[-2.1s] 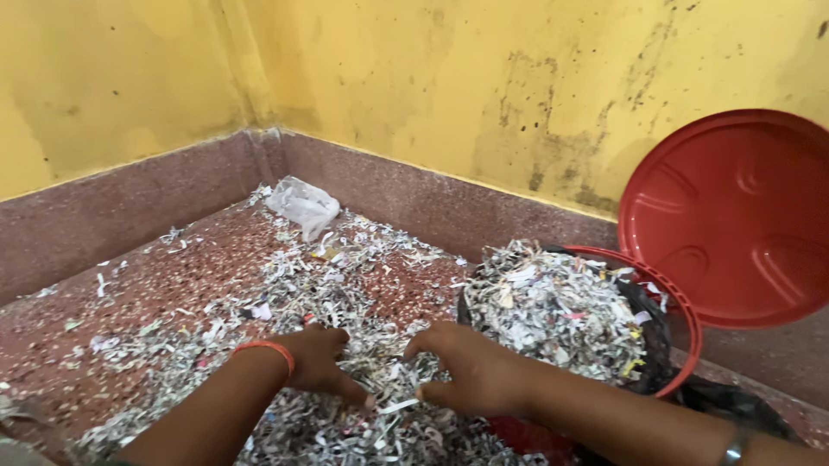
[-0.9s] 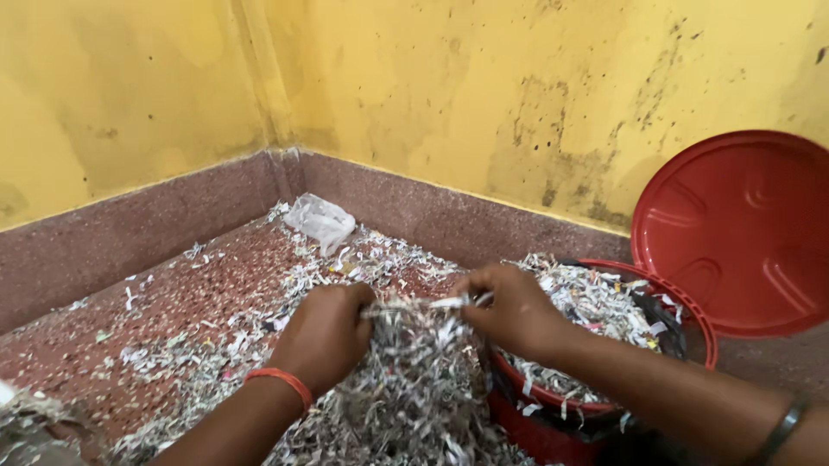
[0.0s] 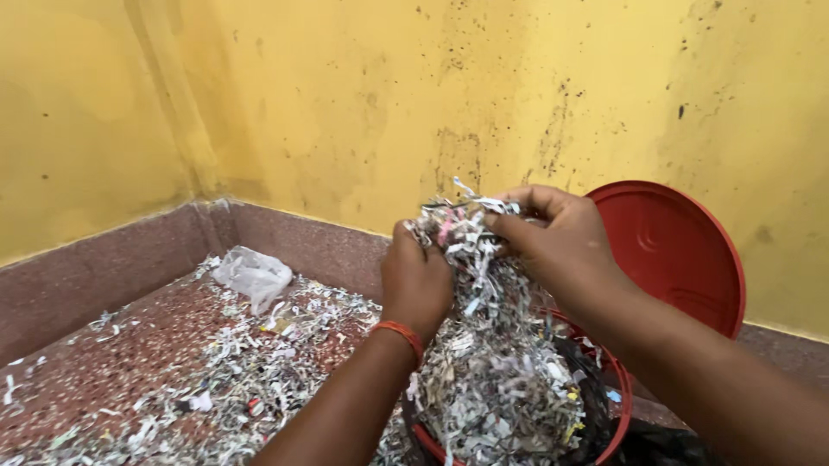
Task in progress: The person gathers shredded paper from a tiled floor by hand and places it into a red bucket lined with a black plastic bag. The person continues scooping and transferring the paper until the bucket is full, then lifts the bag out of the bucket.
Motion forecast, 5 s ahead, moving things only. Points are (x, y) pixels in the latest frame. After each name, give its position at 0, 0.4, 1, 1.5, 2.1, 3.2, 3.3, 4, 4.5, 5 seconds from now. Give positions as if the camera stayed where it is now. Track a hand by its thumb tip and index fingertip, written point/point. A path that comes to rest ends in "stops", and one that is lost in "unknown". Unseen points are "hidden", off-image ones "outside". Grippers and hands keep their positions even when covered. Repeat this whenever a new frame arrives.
clump of shredded paper: (479, 278) (493, 354) (459, 373) (468, 382) (468, 382) hidden hidden hidden hidden hidden
clump of shredded paper: hidden hidden hidden hidden hidden outside outside outside outside (352, 396)
left hand: (430, 245)/(419, 232) (456, 331)/(443, 305) (451, 415)/(413, 382) (449, 399)/(440, 355) (413, 413)/(421, 350) outside/(295, 430) outside/(291, 428) outside outside/(272, 456) (320, 442)/(310, 367)
right hand: (490, 220)/(492, 215) (520, 325)/(519, 306) (464, 411)/(446, 356) (462, 432)/(462, 387) (458, 424)/(451, 363) outside/(308, 431) outside/(316, 418) outside (327, 453)/(310, 443) (351, 354)/(338, 344)

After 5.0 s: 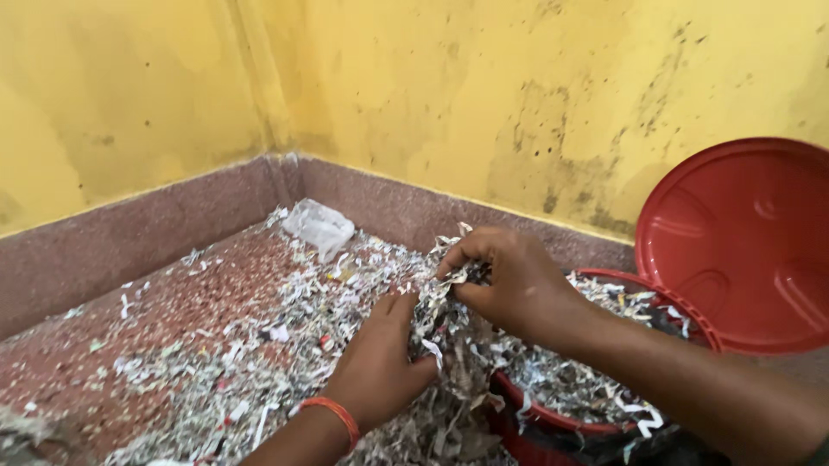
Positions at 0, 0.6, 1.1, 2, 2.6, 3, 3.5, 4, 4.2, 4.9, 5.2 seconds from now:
clump of shredded paper: (451, 330) (562, 245) (592, 252) (533, 331) (550, 342) (542, 349) (542, 349) hidden hidden hidden hidden
left hand: (429, 364)/(415, 299) (537, 225)/(534, 204) (584, 235)/(576, 206) (509, 331)/(510, 331) (551, 317)/(529, 291) (554, 314)/(540, 303) (535, 299)/(523, 306) (501, 358)/(488, 321) (488, 373)/(471, 329) (379, 413)/(374, 385) outside/(369, 415)
right hand: (463, 287)/(450, 277) (603, 175)/(591, 160) (629, 186)/(617, 173) (553, 356)/(529, 319) (548, 387)/(534, 367) (540, 378)/(532, 360) (555, 375)/(546, 299) (549, 413)/(542, 353) (547, 404)/(533, 347) (494, 335)/(505, 319) (435, 407)/(419, 379)

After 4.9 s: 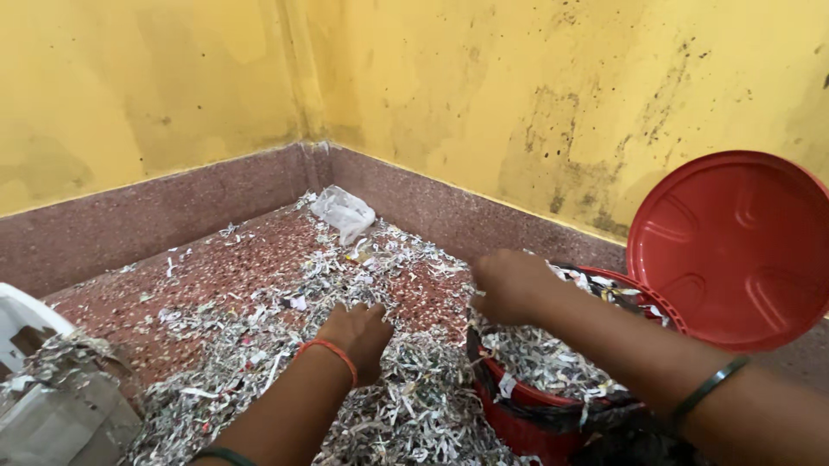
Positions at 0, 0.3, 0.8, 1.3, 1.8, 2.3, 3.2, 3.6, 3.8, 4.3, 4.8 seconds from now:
clump of shredded paper: hidden hidden (398, 417) (407, 414) (399, 385) (412, 318) (548, 214) (559, 224) (565, 224) (569, 221) (578, 226)
left hand: (375, 370)/(373, 348) (371, 451)/(368, 373) outside/(384, 380) (367, 435)/(376, 417) (347, 385)/(352, 375) (366, 293)/(367, 274) (556, 170)/(522, 137) (540, 334)/(480, 252) (516, 339)/(497, 303) (472, 291)/(468, 282) (538, 248)/(536, 242)
right hand: (479, 313)/(492, 301) (424, 372)/(413, 347) (432, 440)/(389, 353) (439, 416)/(419, 393) (429, 349)/(423, 341) (422, 268)/(424, 257) (550, 170)/(546, 131) (590, 158)/(592, 119) (603, 149)/(597, 109) (624, 140)/(623, 105) (604, 177)/(606, 156)

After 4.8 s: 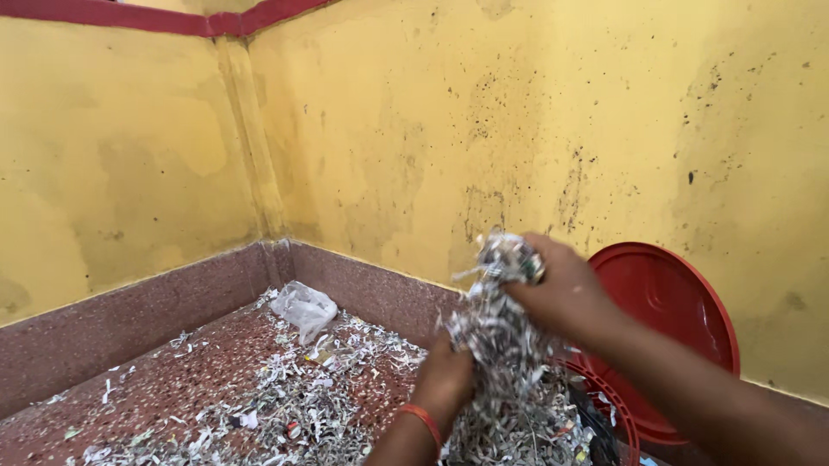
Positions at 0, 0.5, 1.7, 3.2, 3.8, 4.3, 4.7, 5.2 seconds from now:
clump of shredded paper: (499, 326) (468, 391) (476, 417) hidden hidden hidden hidden hidden
black plastic bag: (593, 425) (593, 425) (593, 425) (569, 415) (566, 449) (521, 432) (522, 427) (530, 405)
left hand: (465, 351)/(466, 342) (486, 434)/(484, 415) (408, 419)/(414, 443) (464, 374)/(461, 385) (472, 384)/(467, 395) (495, 425)/(488, 422) (494, 425)/(488, 421) (473, 384)/(472, 389)
right hand: (503, 289)/(506, 268) (471, 410)/(469, 382) outside/(468, 422) outside/(462, 447) (535, 383)/(534, 378) (578, 409)/(576, 403) (573, 389)/(580, 387) (573, 326)/(574, 331)

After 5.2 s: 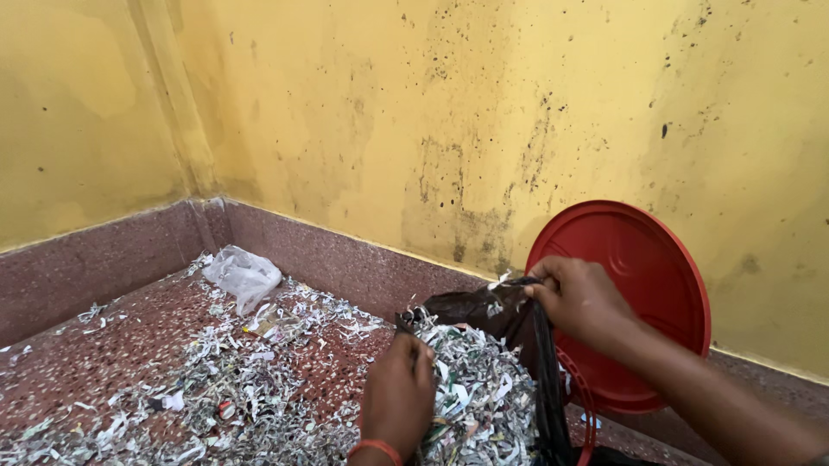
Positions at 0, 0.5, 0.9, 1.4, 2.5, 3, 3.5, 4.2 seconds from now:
black plastic bag: (486, 369) (462, 349) (455, 349) (457, 363) (450, 380) (446, 378) (446, 380) (459, 373)
left hand: (425, 354)/(424, 359) (347, 288)/(347, 298) (306, 290)/(308, 302) (301, 302)/(311, 315) outside outside/(435, 460) (415, 382)/(405, 372) (389, 346)/(321, 304)
right hand: (533, 289)/(534, 294) (546, 254)/(543, 254) (556, 247)/(550, 253) (580, 246)/(566, 251) outside/(523, 447) (560, 455)/(551, 450) (522, 418)/(518, 404) (520, 375)/(550, 310)

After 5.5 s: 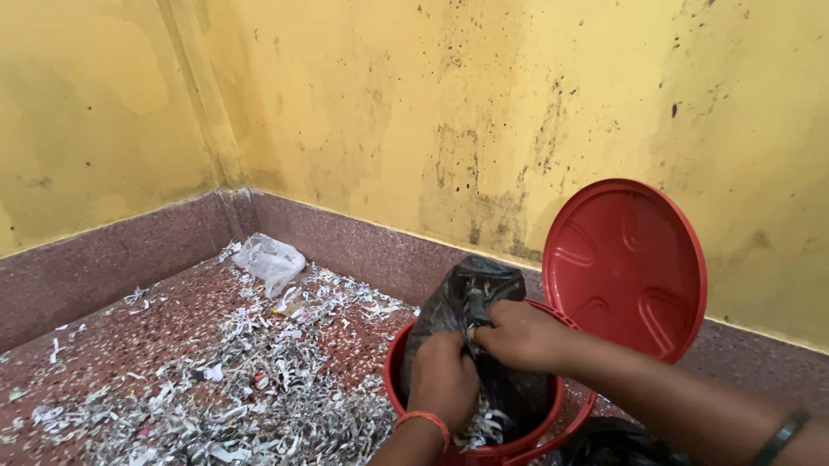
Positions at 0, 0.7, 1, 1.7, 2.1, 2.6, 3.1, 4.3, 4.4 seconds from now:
black plastic bag: (473, 347) (467, 355) (461, 348) (474, 365) (463, 375) (473, 377) (481, 385) (481, 344) (481, 345)
left hand: (461, 353)/(463, 352) (480, 375)/(476, 364) (471, 380)/(460, 368) (454, 366)/(452, 365) (453, 359)/(445, 356) (456, 328)/(443, 314) (444, 340)/(437, 308) (411, 391)/(420, 376) (415, 394)/(424, 377)
right hand: (473, 333)/(493, 339) (456, 344)/(463, 338) (449, 387)/(454, 377) (465, 300)/(462, 290) (469, 369)/(457, 355) (465, 377)/(459, 320) (471, 349)/(460, 321) (485, 274)/(492, 267) (485, 276)/(491, 269)

